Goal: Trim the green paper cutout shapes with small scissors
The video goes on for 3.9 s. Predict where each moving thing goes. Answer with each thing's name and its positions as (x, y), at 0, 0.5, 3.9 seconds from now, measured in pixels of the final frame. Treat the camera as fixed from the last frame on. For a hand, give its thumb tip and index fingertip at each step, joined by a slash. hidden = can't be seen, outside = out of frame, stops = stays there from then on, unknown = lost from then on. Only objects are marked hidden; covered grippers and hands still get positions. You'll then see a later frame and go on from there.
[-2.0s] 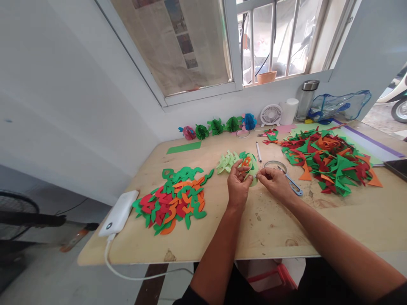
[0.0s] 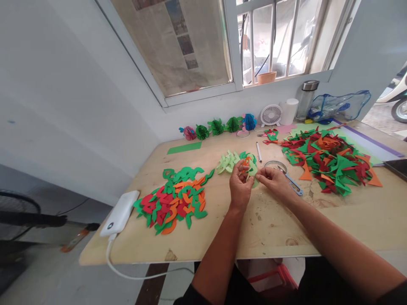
light green paper cutout: (253, 175) (258, 173) (247, 162)
left hand: (255, 177)/(244, 160) (235, 170)/(227, 162) unknown
right hand: (257, 176)/(257, 180) (260, 172)/(263, 177) (250, 178)/(244, 177)

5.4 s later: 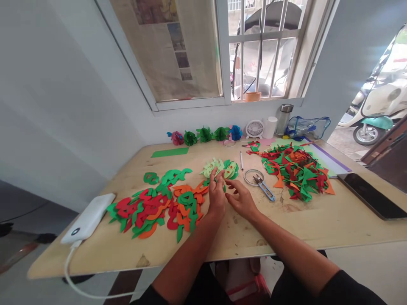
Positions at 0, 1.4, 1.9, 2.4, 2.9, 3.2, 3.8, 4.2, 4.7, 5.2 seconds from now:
dark green paper cutout: (225, 186) (230, 189) (229, 192) (229, 193) (229, 193) (229, 193) (228, 193) (228, 194) (228, 193) (234, 196)
left hand: (220, 177)/(219, 168) (231, 183)/(222, 171) (228, 181)/(221, 172) (228, 182)/(224, 174) (229, 181)/(224, 172) (229, 182)/(222, 172) (229, 182)/(223, 171) (229, 183)/(223, 172) (227, 181)/(222, 172) (234, 181)/(232, 175)
right hand: (228, 195)/(223, 182) (231, 190)/(228, 192) (235, 184)/(232, 183) (236, 183)/(235, 185) (235, 183)/(236, 186) (236, 183)/(236, 184) (236, 186)/(235, 189) (235, 188)/(235, 191) stops

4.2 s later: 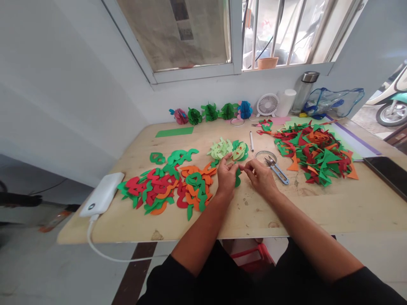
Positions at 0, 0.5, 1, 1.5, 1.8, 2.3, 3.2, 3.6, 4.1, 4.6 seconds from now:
dark green paper cutout: (238, 176) (238, 176) (245, 178) (244, 177) (241, 176) (245, 169) stops
left hand: (239, 165)/(233, 153) (238, 163)/(231, 152) (246, 163)/(242, 157) (246, 164)/(243, 164) (244, 164)/(243, 163) (245, 166)/(248, 165) (246, 168)/(250, 168) stops

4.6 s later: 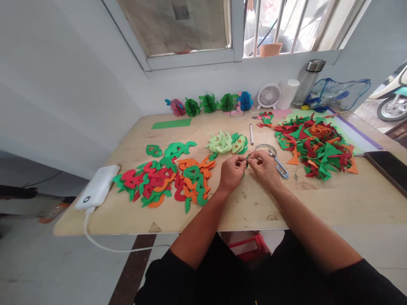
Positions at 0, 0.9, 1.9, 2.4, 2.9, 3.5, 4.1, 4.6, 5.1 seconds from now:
dark green paper cutout: (245, 163) (244, 170) (239, 166) (240, 167) (243, 168) (238, 166) (244, 166) (247, 161) (245, 159)
left hand: (246, 162)/(250, 163) (246, 162)/(249, 163) (237, 154)/(238, 156) (240, 155)/(239, 158) (245, 158)/(243, 159) (239, 154)/(238, 155) (243, 155)/(242, 153) (248, 158)/(245, 160) (246, 156)/(244, 159)

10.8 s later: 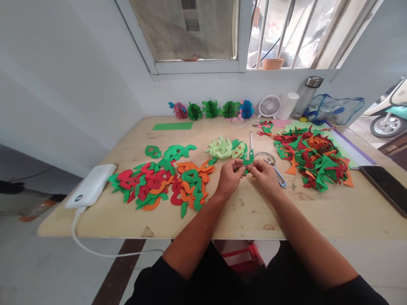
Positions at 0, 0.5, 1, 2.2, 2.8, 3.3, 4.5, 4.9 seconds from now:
right hand: (247, 166)/(250, 170) (253, 162)/(251, 167) (258, 159)/(254, 163) (276, 164)/(272, 162) (275, 166)/(270, 163) (276, 167)/(270, 165) (271, 165)/(270, 165) (272, 163)/(271, 166)

